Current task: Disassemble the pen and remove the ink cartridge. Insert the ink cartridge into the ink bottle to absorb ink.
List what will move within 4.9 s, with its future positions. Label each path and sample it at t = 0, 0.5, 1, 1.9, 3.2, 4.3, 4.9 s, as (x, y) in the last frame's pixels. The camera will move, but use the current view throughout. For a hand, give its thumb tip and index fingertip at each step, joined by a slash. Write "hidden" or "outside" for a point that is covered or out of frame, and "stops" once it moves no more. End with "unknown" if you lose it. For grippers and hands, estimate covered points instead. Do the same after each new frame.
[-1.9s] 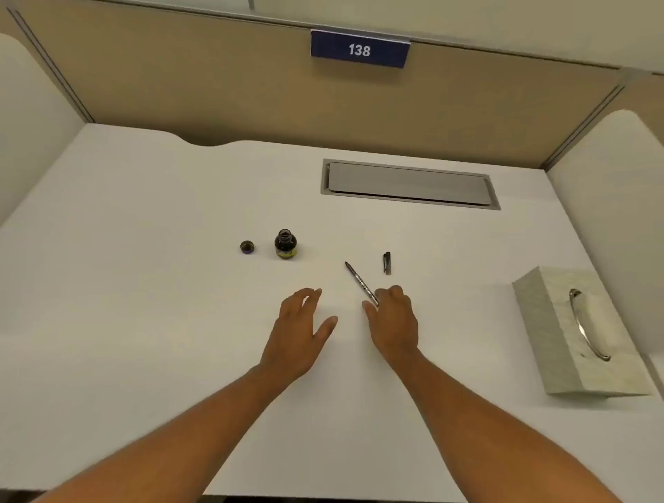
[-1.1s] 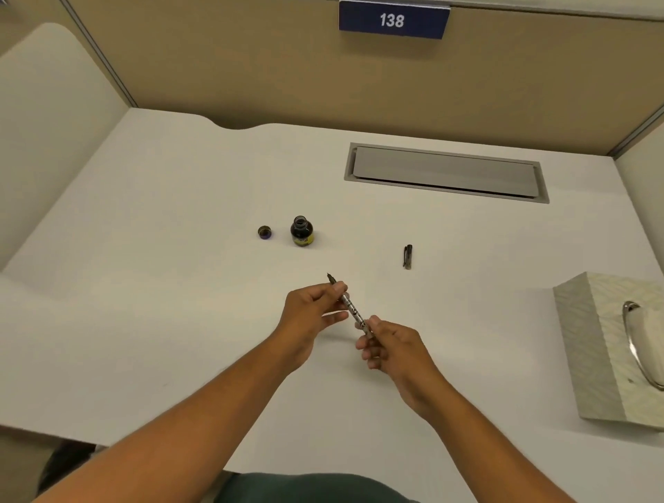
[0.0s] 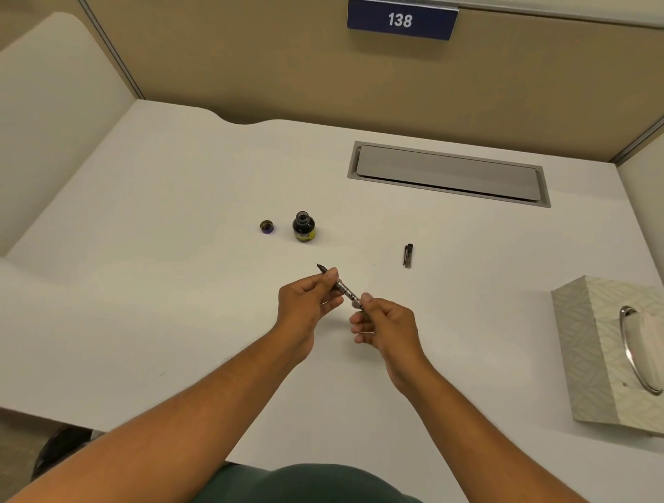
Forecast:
black pen nib section with red-tipped ink cartridge: (333, 279) (328, 277) (328, 280) (324, 277) (319, 206) (323, 200) (317, 207)
silver patterned pen barrel: (354, 299) (350, 294) (359, 302) (379, 306) (378, 286) stops
left hand: (335, 273)/(340, 280) (329, 271)/(335, 276) (329, 274)/(334, 279) (315, 263)/(320, 272) (277, 229)/(276, 241) (313, 208)/(310, 199) (309, 209)/(307, 209)
right hand: (365, 297)/(355, 302) (361, 294)/(357, 293) (360, 306)/(361, 298) (380, 308)/(377, 304) (328, 194)/(327, 190) (323, 178)/(317, 171) (318, 191)/(318, 186)

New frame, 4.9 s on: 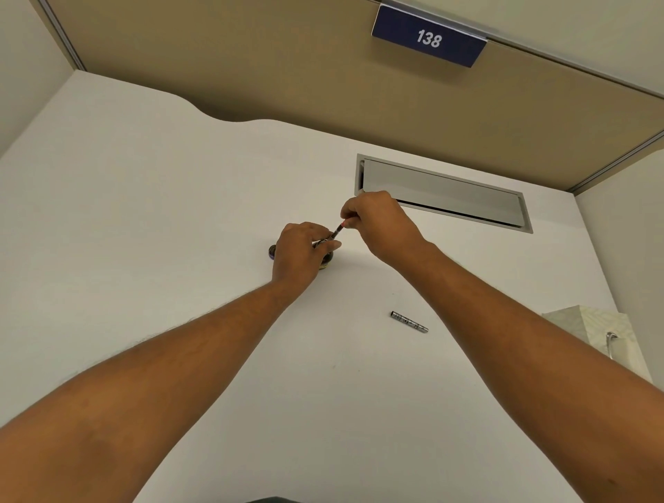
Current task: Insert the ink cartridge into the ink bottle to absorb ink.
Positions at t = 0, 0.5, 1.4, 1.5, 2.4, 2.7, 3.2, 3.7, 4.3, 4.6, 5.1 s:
right hand: (350, 221)/(346, 214) (352, 223)/(348, 217) (347, 228)/(347, 220) (350, 225)/(343, 212) (354, 225)/(351, 222) (351, 223)/(352, 219) (361, 225)/(348, 215) (358, 222)/(347, 223) (353, 224)/(351, 219) (356, 224)/(355, 218) (349, 220)/(357, 224)

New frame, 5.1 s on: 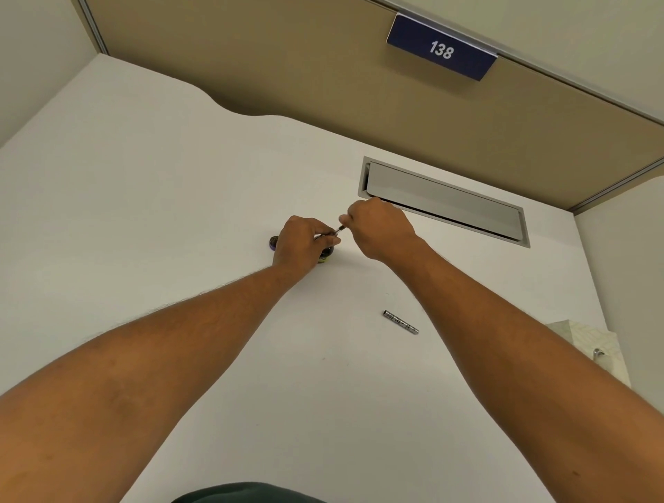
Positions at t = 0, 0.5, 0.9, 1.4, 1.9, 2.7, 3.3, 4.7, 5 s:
black pen nib section with red-tipped ink cartridge: (336, 232) (337, 234) (338, 232) (337, 234) (337, 234) (337, 233) (338, 233) (333, 213) (329, 223)
left hand: (334, 237)/(331, 235) (336, 239)/(333, 237) (336, 238)/(333, 236) (337, 239)/(334, 236) (336, 239)/(334, 236) (336, 239)/(334, 237) (337, 239)/(333, 237) (339, 220)/(335, 216) (343, 226)/(338, 223)
right hand: (350, 216)/(357, 221) (356, 223)/(350, 214) (348, 212)/(359, 221) (349, 221)/(355, 222) (350, 221)/(359, 224) (347, 217)/(359, 225) (347, 215)/(358, 224) (362, 240)/(375, 265) (394, 272)/(387, 285)

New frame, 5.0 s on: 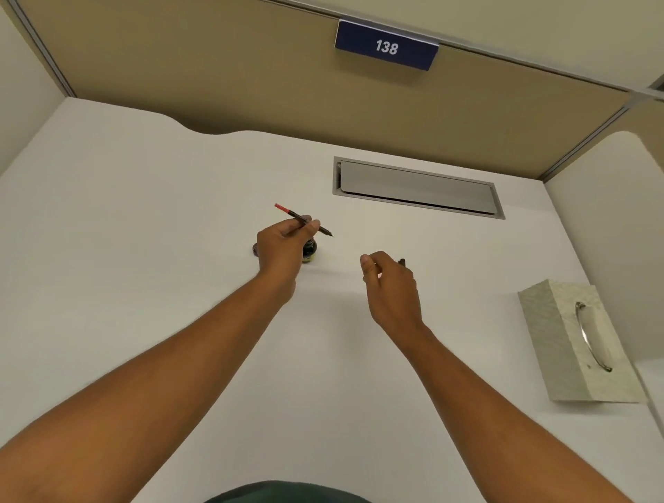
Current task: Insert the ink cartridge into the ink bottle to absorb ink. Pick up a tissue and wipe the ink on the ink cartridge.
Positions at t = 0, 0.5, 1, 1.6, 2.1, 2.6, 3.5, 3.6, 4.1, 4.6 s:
black pen nib section with red-tipped ink cartridge: (303, 220) (434, 271) (539, 311) (538, 317) (540, 313) (551, 308) (482, 304) (474, 298) (451, 284) (435, 287)
white tissue: (598, 334) (598, 334) (598, 334) (597, 328) (600, 332) (614, 320) (497, 328) (488, 322) (462, 308) (460, 301)
left hand: (315, 221)/(311, 220) (449, 271)/(441, 272) (555, 314)/(543, 311) (554, 319)/(542, 317) (557, 314)/(545, 313) (568, 309)/(555, 308) (498, 307)/(492, 305) (496, 306)/(489, 301) (470, 293)/(471, 288) (455, 286)/(443, 283)
right hand: (369, 256)/(366, 270) (519, 320)/(509, 317) (617, 360)/(638, 353) (610, 347)/(616, 341) (634, 341)/(632, 346) (655, 332)/outside (532, 311)/(523, 315) (519, 314)/(503, 310) (488, 302)/(470, 301) (482, 292)/(478, 296)

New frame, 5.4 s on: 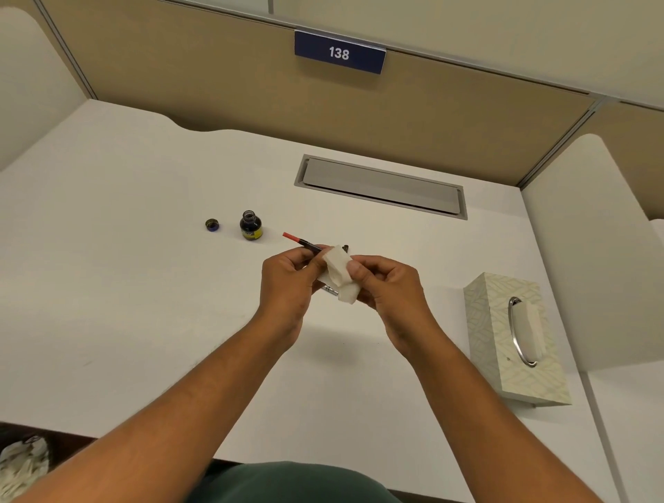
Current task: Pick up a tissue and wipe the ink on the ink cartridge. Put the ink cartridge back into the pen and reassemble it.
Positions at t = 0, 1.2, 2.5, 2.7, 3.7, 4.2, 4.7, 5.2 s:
black pen nib section with red-tipped ink cartridge: (312, 247) (244, 211) (206, 199) (205, 199) (206, 201) (219, 210) (247, 247) (267, 273)
silver patterned pen barrel: (329, 290) (329, 290) (329, 290) (329, 290) (329, 290) (329, 290) (329, 290) (309, 255)
white tissue: (340, 274) (281, 245) (242, 217) (233, 218) (223, 228) (217, 240) (233, 277) hidden
left hand: (326, 254)/(332, 249) (250, 214)/(260, 216) (211, 205)/(226, 203) (211, 203)/(226, 209) (211, 201)/(227, 205) (224, 207)/(238, 214) (262, 247)/(259, 258) (282, 274)/(269, 285)
right hand: (352, 265)/(348, 259) (294, 238)/(290, 237) (235, 221)/(246, 219) (232, 225)/(242, 218) (223, 229)/(233, 233) (251, 274)/(260, 268) (320, 281)/(326, 275) (312, 261)/(311, 258)

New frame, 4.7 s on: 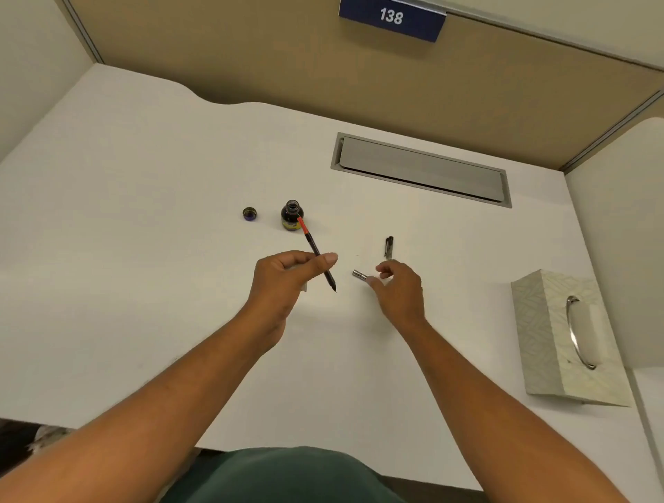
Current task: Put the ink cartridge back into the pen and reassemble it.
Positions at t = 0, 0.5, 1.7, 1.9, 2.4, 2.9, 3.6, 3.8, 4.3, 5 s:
black pen nib section with red-tipped ink cartridge: (316, 253) (335, 279) (355, 284) (355, 271) (337, 255) (332, 253) (320, 248) stops
silver patterned pen barrel: (366, 278) (369, 254) (378, 256) (383, 258) (373, 268) (358, 276) (349, 267) stops
white tissue: (304, 286) hidden hidden hidden (326, 282) (330, 277) (320, 276) stops
left hand: (336, 254)/(328, 264) (353, 281)/(335, 291) (362, 290)/(349, 292) (364, 277)/(351, 280) (348, 243)/(340, 255) (333, 240)/(345, 244) (324, 238)/(333, 242) stops
right hand: (371, 278)/(377, 272) (372, 261)/(371, 258) (388, 255)/(378, 250) (392, 260)/(385, 254) (378, 276)/(377, 271) (368, 269)/(372, 277) (360, 275)/(362, 262) (366, 263)/(358, 279) (361, 269)/(349, 281) (362, 268)/(347, 283)

